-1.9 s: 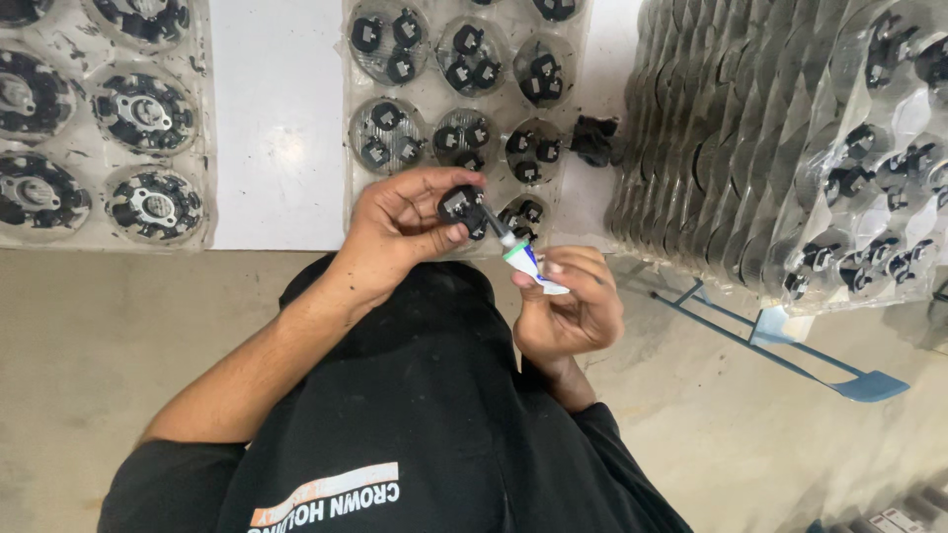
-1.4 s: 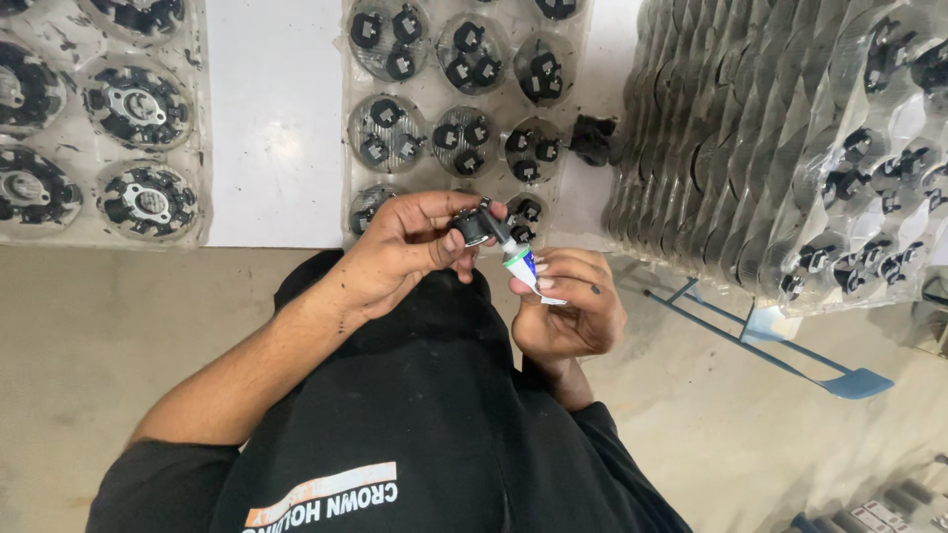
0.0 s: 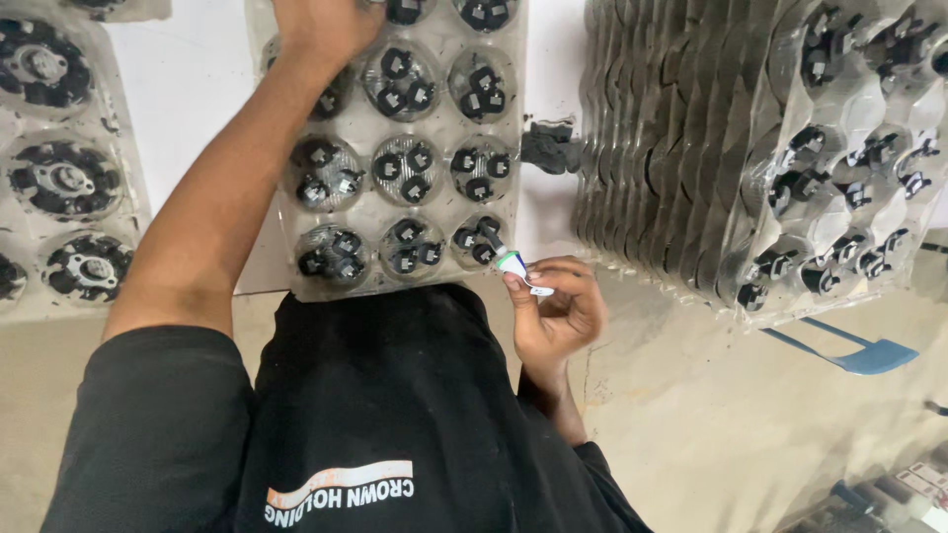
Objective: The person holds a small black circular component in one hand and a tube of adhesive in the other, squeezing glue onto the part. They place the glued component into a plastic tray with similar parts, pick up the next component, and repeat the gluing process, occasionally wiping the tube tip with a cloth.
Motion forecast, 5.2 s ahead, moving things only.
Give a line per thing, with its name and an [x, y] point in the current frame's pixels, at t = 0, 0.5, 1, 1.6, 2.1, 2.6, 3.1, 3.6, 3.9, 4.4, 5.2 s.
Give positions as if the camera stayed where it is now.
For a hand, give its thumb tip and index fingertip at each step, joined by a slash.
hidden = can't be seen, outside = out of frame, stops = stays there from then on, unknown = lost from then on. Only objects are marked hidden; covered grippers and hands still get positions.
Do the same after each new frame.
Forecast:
white and blue glue tube with nozzle: [512, 265] [576, 244] [591, 246] [621, 286] [626, 293] [633, 303] [615, 301] [583, 317] [541, 334] [519, 330] [560, 332]
small black round component: hidden hidden outside [550, 222] [570, 251] [578, 258] [553, 257] [512, 275] [481, 276] [466, 273] [470, 262]
right hand: [511, 275]/[536, 280] [571, 255]/[601, 260] [587, 256]/[617, 256] [609, 285]/[651, 299] [626, 289]/[657, 304] [630, 296]/[663, 317] [614, 302]/[644, 312] [570, 316]/[616, 329] [528, 326]/[570, 352] [513, 323]/[549, 349] [563, 345]/[592, 335]

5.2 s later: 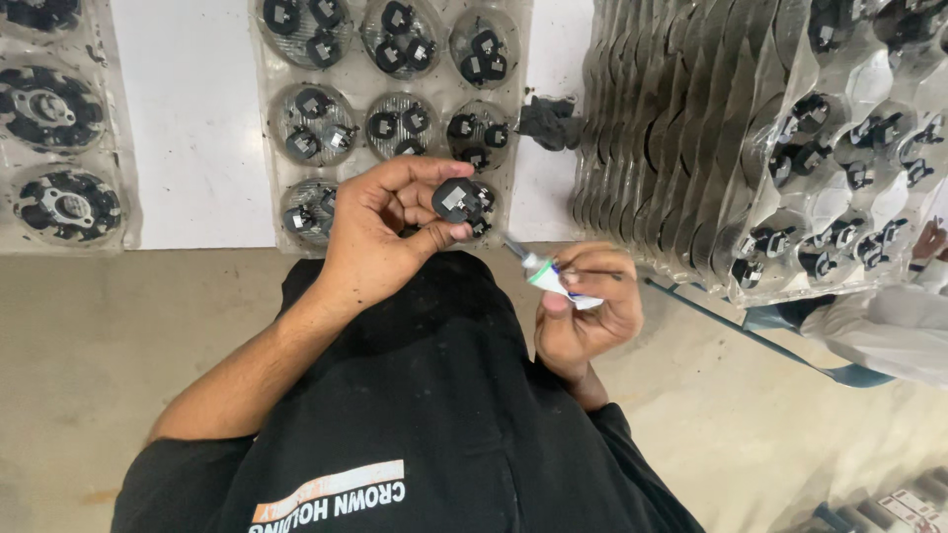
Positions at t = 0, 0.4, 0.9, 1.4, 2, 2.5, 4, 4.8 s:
white and blue glue tube with nozzle: [545, 275] [535, 277] [530, 275] [537, 280] [571, 305] [610, 343] [611, 417] [613, 352]
small black round component: [456, 200] [473, 212] [479, 217] [497, 221] [529, 233] [591, 275] [555, 264] [549, 258]
left hand: [466, 223]/[465, 171] [477, 232]/[476, 181] [482, 240]/[482, 188] [490, 243]/[492, 194] [504, 256]/[514, 207] [540, 284]/[557, 244] [515, 274]/[527, 236] [509, 268]/[521, 230]
right hand: [546, 288]/[578, 282] [522, 283]/[561, 300] [523, 274]/[556, 306] [530, 278]/[560, 313] [562, 310]/[593, 337] [598, 348]/[623, 378] [599, 447]/[626, 457] [591, 360]/[627, 379]

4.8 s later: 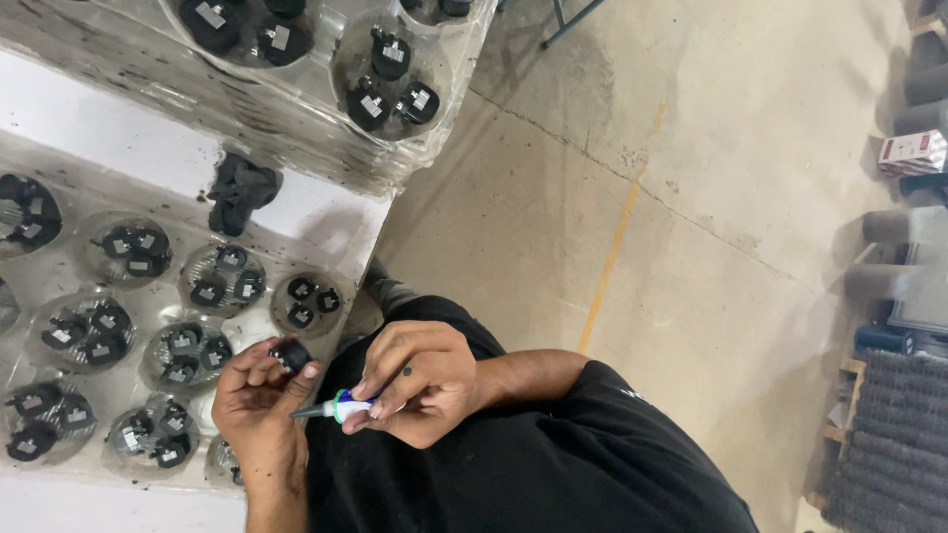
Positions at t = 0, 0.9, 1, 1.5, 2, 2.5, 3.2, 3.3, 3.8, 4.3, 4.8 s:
white and blue glue tube with nozzle: [347, 407] [342, 357] [333, 354] [331, 329] [341, 324] [335, 315] [320, 372] [320, 373] [326, 378] [312, 355] [306, 351]
small black round component: [289, 355] [239, 340] [199, 351] outside outside stops
left hand: [311, 369]/[273, 346] [252, 350]/[212, 343] [215, 359]/[172, 359] [12, 331]/outside [1, 305]/outside [300, 337]/[271, 314] [303, 385]/[295, 377] [300, 375]/[296, 371] [305, 384]/[298, 372] [293, 344]/[293, 348] [286, 333]/[286, 355]
right hand: [347, 430]/[379, 408] [348, 362]/[374, 346] [341, 357]/[364, 340] [336, 331]/[353, 311] [347, 327]/[368, 312] [349, 298]/[359, 294] [324, 384]/[323, 372] [324, 371]/[323, 364] [332, 377]/[322, 382] [325, 360]/[309, 349] [325, 355]/[308, 344]

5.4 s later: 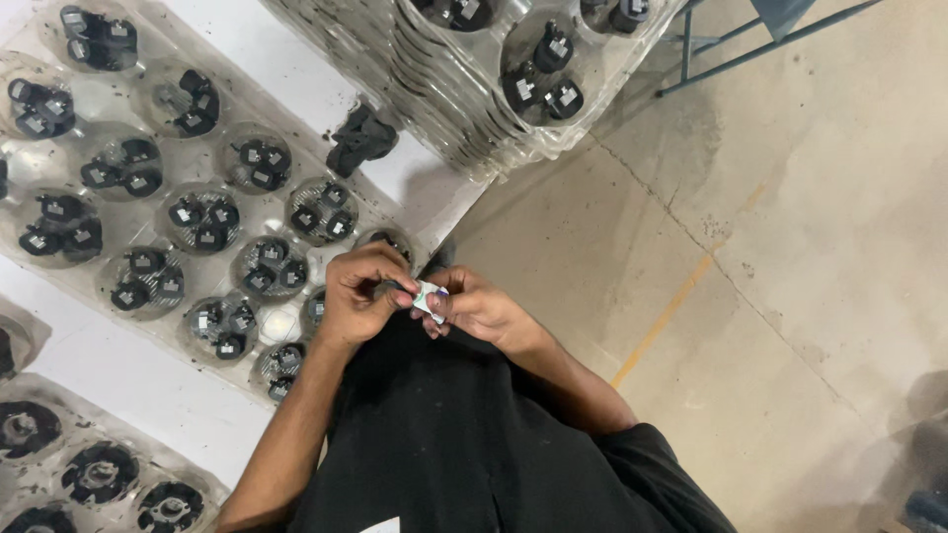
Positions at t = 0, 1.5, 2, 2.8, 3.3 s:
white and blue glue tube with nozzle: [428, 298] [459, 225] [442, 250] [580, 258] [694, 191]
left hand: [414, 296]/[411, 283] [436, 220]/[430, 214] [424, 240]/[416, 241] [563, 241]/[560, 208] [682, 182]/[664, 157]
right hand: [429, 297]/[418, 303] [454, 241]/[455, 231] [444, 262]/[450, 245] [582, 254]/[569, 263] [691, 199]/[700, 188]

